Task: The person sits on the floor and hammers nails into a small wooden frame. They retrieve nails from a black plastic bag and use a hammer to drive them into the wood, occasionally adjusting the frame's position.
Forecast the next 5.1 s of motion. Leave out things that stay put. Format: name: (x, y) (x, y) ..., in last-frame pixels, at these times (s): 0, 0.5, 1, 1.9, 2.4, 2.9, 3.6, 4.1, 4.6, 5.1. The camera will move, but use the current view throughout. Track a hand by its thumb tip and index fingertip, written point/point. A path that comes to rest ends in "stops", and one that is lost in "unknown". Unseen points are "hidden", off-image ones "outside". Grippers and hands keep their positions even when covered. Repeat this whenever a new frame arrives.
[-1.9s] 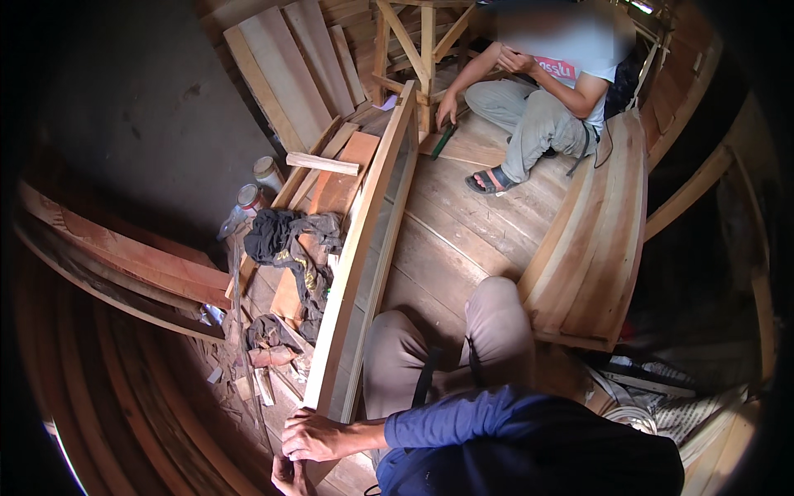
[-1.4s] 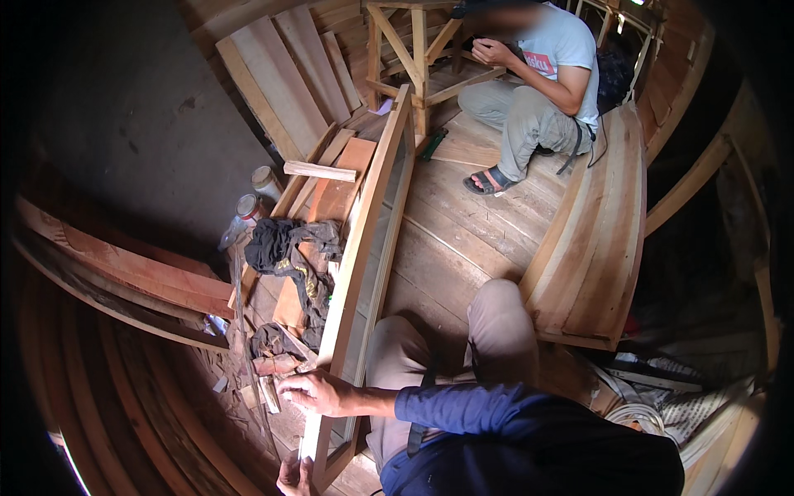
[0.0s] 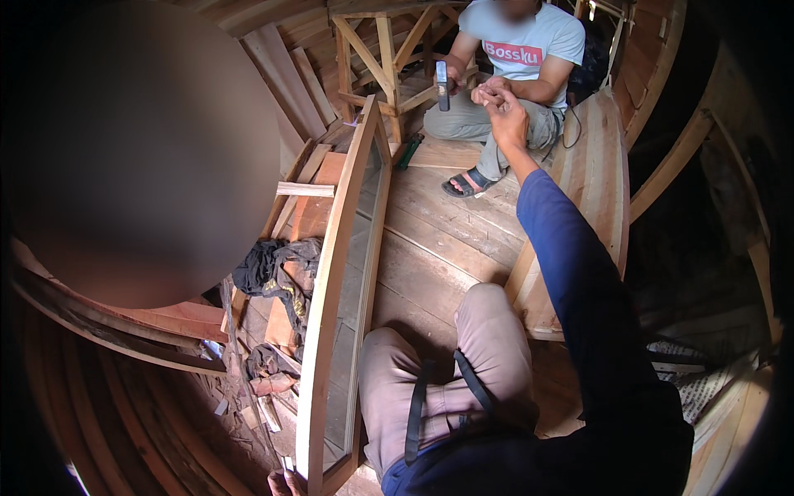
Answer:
wooden window frame with glass pane: (347, 273) (349, 277) (331, 324) (309, 377) (308, 374) (308, 375) (304, 380) (307, 381) (307, 383) (309, 377)
small brass hinge: (288, 465) (288, 465) (291, 454) (298, 458) (303, 458) (303, 457) (298, 457) (302, 459) (298, 459) (296, 459)
left hand: (295, 474)/(284, 473) (297, 477)/(282, 474) (290, 464)/(293, 467) (294, 469)/(299, 467) stops
right hand: (487, 99)/(496, 90) (499, 96)/(503, 93) (421, 153)/(415, 151) (304, 451)/(300, 451) (310, 446)/(300, 452) (311, 447)/(303, 452) (306, 443)/(298, 439) (308, 463)/(300, 461) (309, 464)/(307, 460) (304, 462)/(311, 456)

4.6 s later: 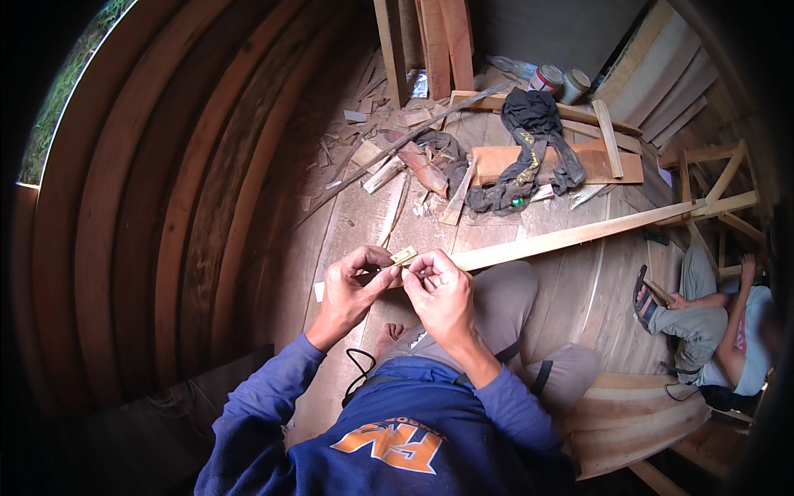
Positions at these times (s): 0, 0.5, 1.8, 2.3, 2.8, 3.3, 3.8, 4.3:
wooden window frame with glass pane: (527, 248) (531, 247) (552, 236) (542, 227) (527, 216) (518, 210) (513, 253) (516, 264)
small brass hinge: (403, 257) (402, 253) (382, 242) hidden hidden hidden (392, 256) (425, 262)
small metal nail: (403, 267) (400, 264) hidden hidden hidden hidden hidden (439, 250)
left hand: (395, 271)/(389, 266) (393, 267)/(389, 264) (373, 246)/(372, 245) (352, 239)/(350, 236) (335, 242)/(333, 237) (344, 244)/(343, 236) (386, 262)/(381, 260) (415, 268)/(404, 269)
right hand: (406, 274)/(412, 270) (406, 267)/(420, 273) (596, 306)/(593, 300) (560, 317)/(557, 311) (568, 314)/(563, 309) (594, 291)/(592, 282) (598, 279)/(605, 260) (452, 252)/(447, 243)

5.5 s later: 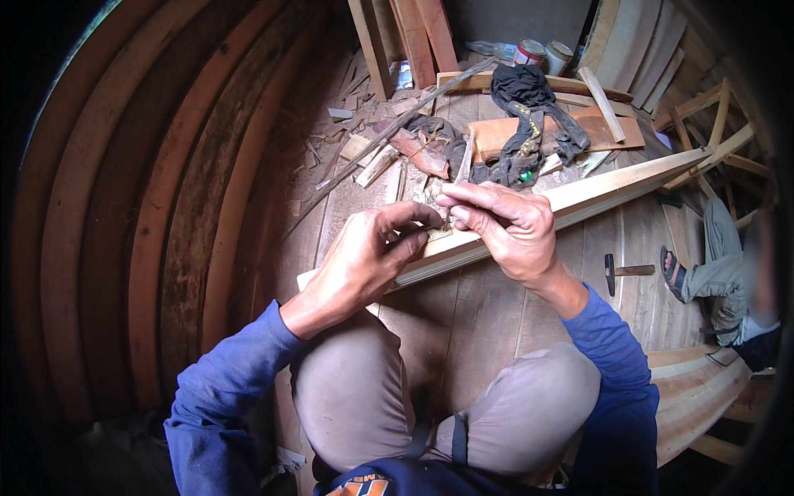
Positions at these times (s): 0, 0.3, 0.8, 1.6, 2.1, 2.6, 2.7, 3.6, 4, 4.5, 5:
wooden window frame with glass pane: (556, 205) (555, 206) (558, 212) (556, 212) (555, 213) (552, 212) (554, 213) (553, 214) (583, 204) (577, 200) (566, 200)
hammer with wooden handle: (625, 272) (625, 272) (625, 272) (625, 272) (625, 272) (625, 272) (625, 272) (625, 272) (625, 272) (618, 271) (607, 262)
small metal nail: (447, 216) (444, 220) (444, 224) (447, 223) (443, 225) (432, 226) (431, 225) (431, 227) (416, 224) stops
left hand: (427, 241)/(434, 228) (430, 240)/(435, 221) (436, 240)/(435, 226) (429, 240)/(428, 233) (430, 241)/(429, 232) (432, 240)/(431, 224) (430, 239)/(430, 224) (431, 239)/(424, 224) (409, 236)/(408, 233) stops
right hand: (460, 214)/(447, 186) (461, 219)/(445, 187) (480, 222)/(473, 180) (461, 219)/(454, 203) (456, 223)/(450, 208) (451, 228)/(443, 214) (450, 228)/(441, 215) (444, 234)/(440, 221) (557, 222)/(550, 201) (619, 270)/(616, 257) (612, 267)/(611, 259)

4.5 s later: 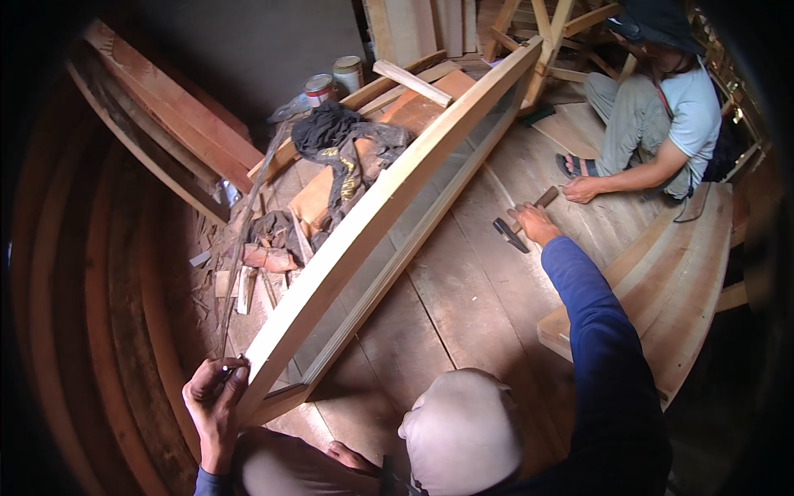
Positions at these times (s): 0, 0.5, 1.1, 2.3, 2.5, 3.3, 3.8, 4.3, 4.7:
wooden window frame with glass pane: (385, 223) (367, 236) (304, 306) (329, 293) (340, 270) (378, 237) (398, 239) (347, 258) (326, 277)
hammer with wooden handle: (521, 223) (504, 224) (328, 327) (216, 375) (220, 364) (216, 350) (219, 391) (196, 365) (227, 363)
left hand: (243, 371)/(241, 368) (241, 372)/(240, 370) (257, 366)/(255, 359) (262, 362)/(263, 350) (265, 355)/(266, 343) (267, 348)/(271, 335) (267, 362)/(265, 344) (261, 357)/(265, 348) (261, 362)/(261, 352)
right hand: (522, 220)/(511, 211) (513, 224)/(508, 217) (367, 358)/(350, 322) (277, 375)/(242, 335) (280, 371)/(255, 333) (280, 365)/(258, 324) (281, 392)/(234, 374) (265, 369)/(214, 334) (286, 370)/(253, 336)

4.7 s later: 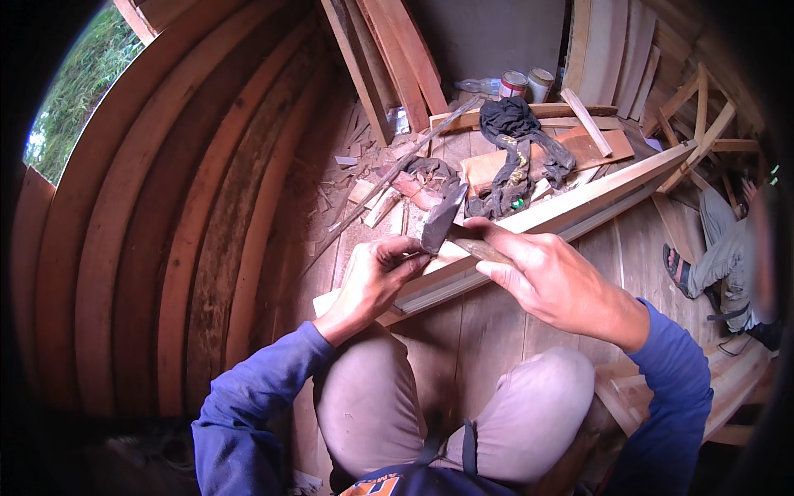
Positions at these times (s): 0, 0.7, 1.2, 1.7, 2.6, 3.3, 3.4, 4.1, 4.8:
wooden window frame with glass pane: (527, 226) (526, 226) (533, 223) (494, 251) (520, 228) (519, 231) (490, 251) (525, 228) (514, 226)
hammer with wooden handle: (459, 236) (468, 227) (476, 225) (505, 194) (475, 231) (471, 235) (481, 217) (464, 228) (478, 230)
left hand: (427, 262)/(428, 255) (424, 262)/(418, 261) (424, 261)/(419, 258) (420, 261)/(412, 264) (420, 261)/(418, 257) (420, 263)/(417, 260) (420, 262)/(415, 261) stops
right hand: (493, 269)/(475, 231) (495, 266)/(483, 235) (496, 263)/(492, 235) (503, 250)/(502, 219) (497, 267)/(494, 239) (492, 271)/(494, 249) (501, 257)/(501, 234) (488, 255)/(484, 228) (502, 261)/(496, 236)

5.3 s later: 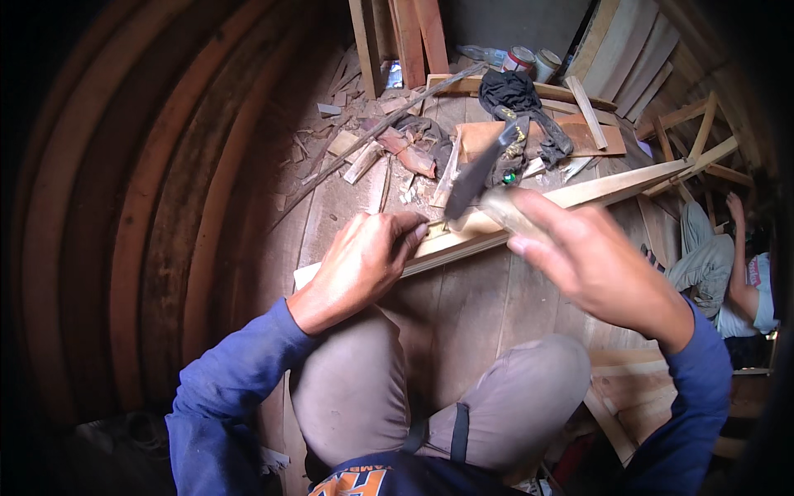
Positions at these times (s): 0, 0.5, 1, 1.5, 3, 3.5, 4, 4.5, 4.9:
hammer with wooden handle: (493, 198) (538, 154) (494, 189) (488, 194) (507, 184) (638, 109) (525, 187) (496, 202) (541, 158)
left hand: (424, 232)/(411, 235) (424, 231)/(407, 238) (423, 232)/(415, 231) (423, 228)/(404, 239) (420, 228)/(398, 241) (418, 230)/(395, 244) (426, 230)/(404, 242) stops
right hand: (527, 239)/(521, 199) (538, 215)/(535, 180) (528, 230)/(515, 197) (511, 237)/(512, 210) (522, 239)/(523, 213) (617, 178)/(598, 146) (525, 242)/(519, 207) (516, 250)/(508, 218) (543, 219)/(535, 184)

